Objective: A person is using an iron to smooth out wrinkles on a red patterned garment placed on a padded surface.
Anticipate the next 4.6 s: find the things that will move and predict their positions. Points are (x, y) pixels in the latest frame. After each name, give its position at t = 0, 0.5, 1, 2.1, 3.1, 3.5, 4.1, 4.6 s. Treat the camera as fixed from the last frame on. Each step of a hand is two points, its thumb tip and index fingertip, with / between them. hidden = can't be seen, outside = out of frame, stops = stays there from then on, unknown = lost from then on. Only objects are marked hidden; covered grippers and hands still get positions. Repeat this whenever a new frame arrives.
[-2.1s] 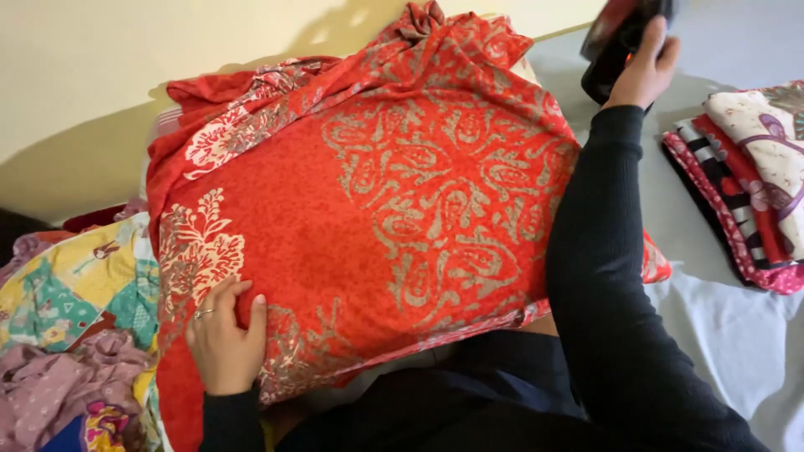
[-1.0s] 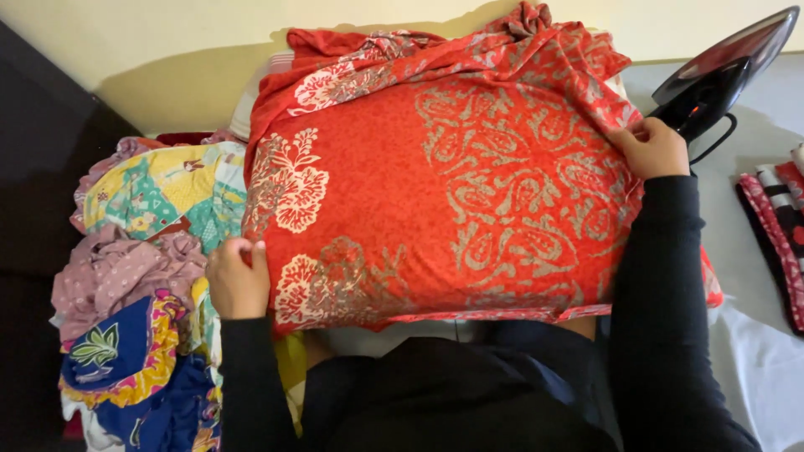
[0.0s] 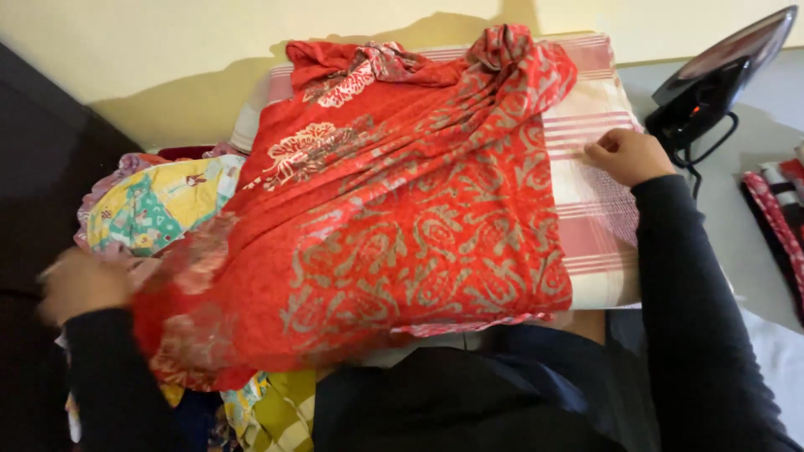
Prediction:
black and silver clothes iron: (714, 82) (714, 82) (714, 82) (714, 82) (693, 84) (568, 109) (392, 222) (407, 112)
red patterned garment: (377, 207) (406, 202) (412, 194) (390, 191) stops
left hand: (120, 249)/(88, 271) (338, 151)/(329, 141) (261, 44)/(258, 38) (355, 305)/(340, 263) (341, 286)/(333, 266) (291, 253)/(286, 239) (302, 255)/(290, 241) (311, 256)/(302, 244)
right hand: (587, 147)/(602, 157) (517, 118)/(529, 113) (543, 57)/(552, 59) (545, 222)/(568, 234) (704, 89)/(728, 79) (573, 88)/(614, 77) (381, 212)/(409, 189) (384, 75)/(421, 83)

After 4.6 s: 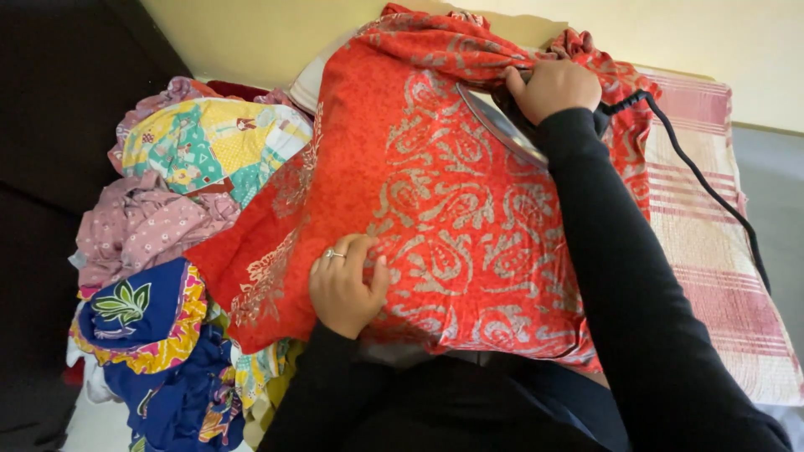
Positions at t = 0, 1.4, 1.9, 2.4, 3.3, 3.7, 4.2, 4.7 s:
black and silver clothes iron: (513, 123) (532, 160) (544, 208) (652, 343) (640, 238) (637, 183) (654, 208) (647, 181)
left hand: (385, 260)/(376, 242) (449, 250)/(434, 210) (435, 240)/(419, 212) (430, 242)/(409, 211) (428, 241)/(408, 216) stops
right hand: (502, 76)/(536, 94) (525, 113)/(558, 140) (522, 169)/(557, 187) (646, 322)/(687, 328) (649, 177)/(673, 190) (667, 156)/(670, 158) (682, 178)/(681, 182) (682, 160)/(676, 158)

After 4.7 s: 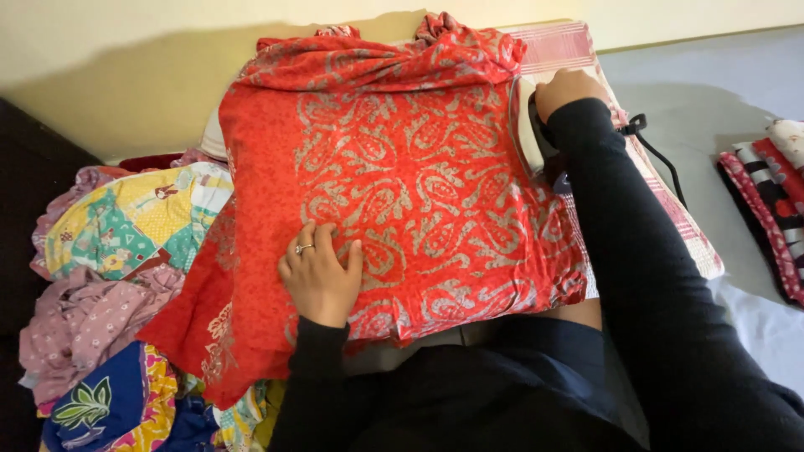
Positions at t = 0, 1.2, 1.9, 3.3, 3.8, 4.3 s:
black and silver clothes iron: (535, 126) (482, 221) (446, 111) (493, 135) (494, 155) (521, 250)
left hand: (355, 242)/(331, 229) (346, 248)/(326, 231) (261, 231)/(257, 240) (250, 232)/(247, 241) (270, 229)/(260, 229) (466, 243)/(448, 203)
right hand: (554, 98)/(552, 98) (466, 197)/(486, 189) (431, 69)/(457, 78) (473, 91)/(509, 100) (477, 115)/(506, 119) (532, 224)/(536, 207)

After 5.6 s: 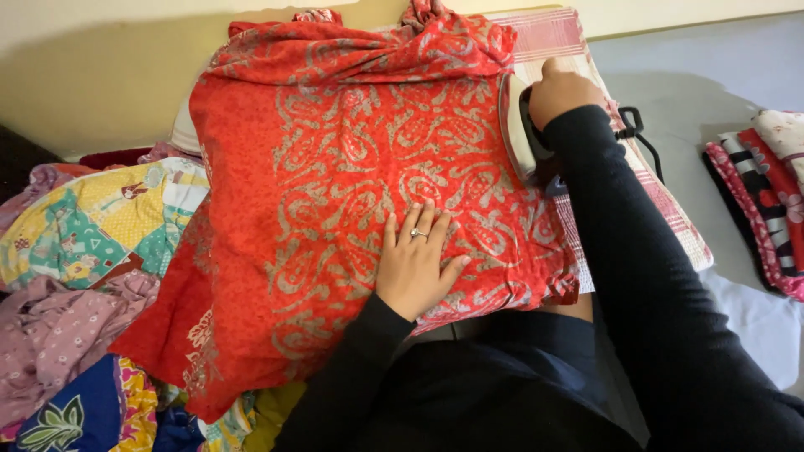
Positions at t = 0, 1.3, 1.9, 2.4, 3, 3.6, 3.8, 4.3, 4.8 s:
black and silver clothes iron: (524, 129) (538, 231) (523, 139) (520, 134) (512, 193) (454, 135) (434, 119) (429, 125) (429, 196)
left hand: (466, 257)/(446, 214) (422, 271)/(393, 225) (368, 267)/(330, 229) (366, 265)/(334, 230) (365, 271)/(334, 236) (368, 265)/(335, 230) (368, 262)/(337, 228) (360, 261)/(329, 227) (355, 262)/(314, 226)
right hand: (547, 97)/(549, 101) (553, 198)/(569, 194) (535, 94)/(551, 92) (528, 85)/(546, 86) (501, 147)/(537, 151) (438, 93)/(471, 93) (417, 78)/(450, 78) (404, 91)/(425, 87) (402, 172)/(426, 159)

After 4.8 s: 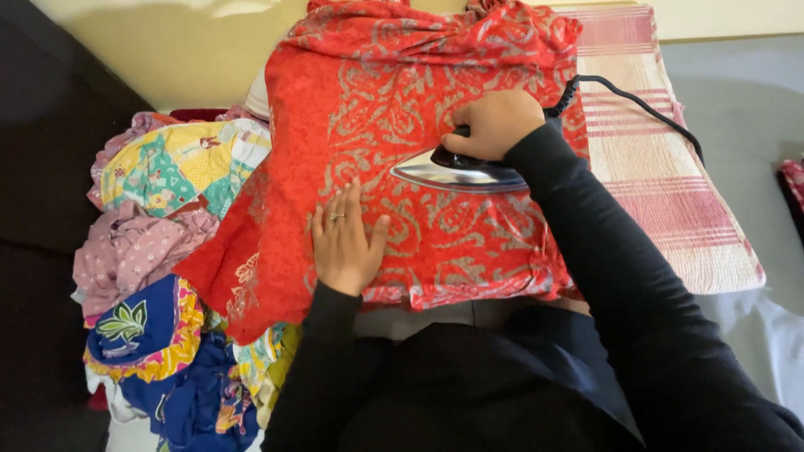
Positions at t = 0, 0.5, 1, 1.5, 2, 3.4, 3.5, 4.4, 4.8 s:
black and silver clothes iron: (465, 169) (471, 239) (494, 170) (517, 89) (524, 133) (507, 176) (506, 178) (509, 191) (511, 213)
left hand: (386, 219)/(355, 182) (388, 221)/(357, 186) (389, 223)/(364, 188) (391, 215)/(369, 184) (389, 218)/(371, 184) (386, 223)/(367, 193) stops
right hand: (442, 143)/(467, 135) (459, 225)/(484, 211) (487, 126)/(512, 134) (504, 72)/(525, 79) (521, 80)/(543, 92) (507, 116)/(531, 144) (507, 120)/(530, 146) (505, 136)/(531, 156) (511, 173)/(535, 182)

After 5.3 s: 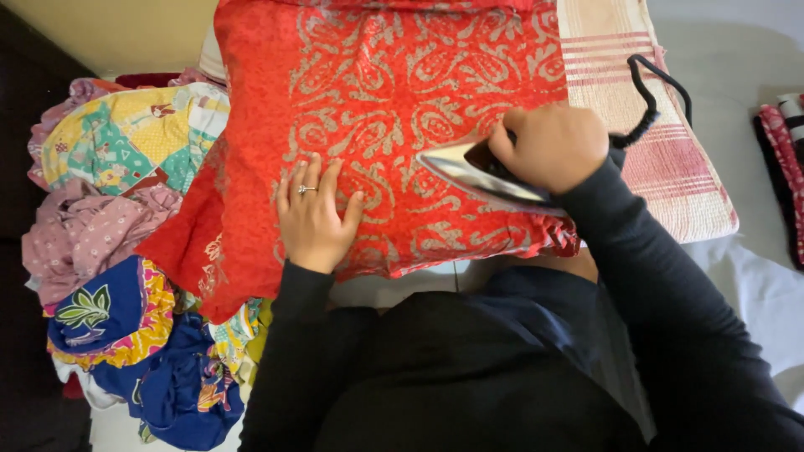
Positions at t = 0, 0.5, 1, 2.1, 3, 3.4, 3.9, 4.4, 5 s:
black and silver clothes iron: (494, 173) (500, 141) (515, 61) (526, 177) (457, 61) (455, 48) (495, 164) (529, 168) (563, 81)
left hand: (360, 195)/(336, 163) (359, 193)/(337, 162) (362, 189)/(340, 158) (359, 198)/(337, 164) (361, 196)/(338, 162) (360, 193)/(338, 162) (362, 198)/(339, 164) (424, 195)/(408, 155) (422, 200)/(408, 160)
right hand: (495, 126)/(519, 140) (505, 78)/(534, 108) outside/(545, 23) (516, 125)/(546, 144) (450, 0)/(473, 17) outside/(471, 14) (483, 116)/(509, 129) (513, 129)/(555, 126) (555, 34)/(603, 46)

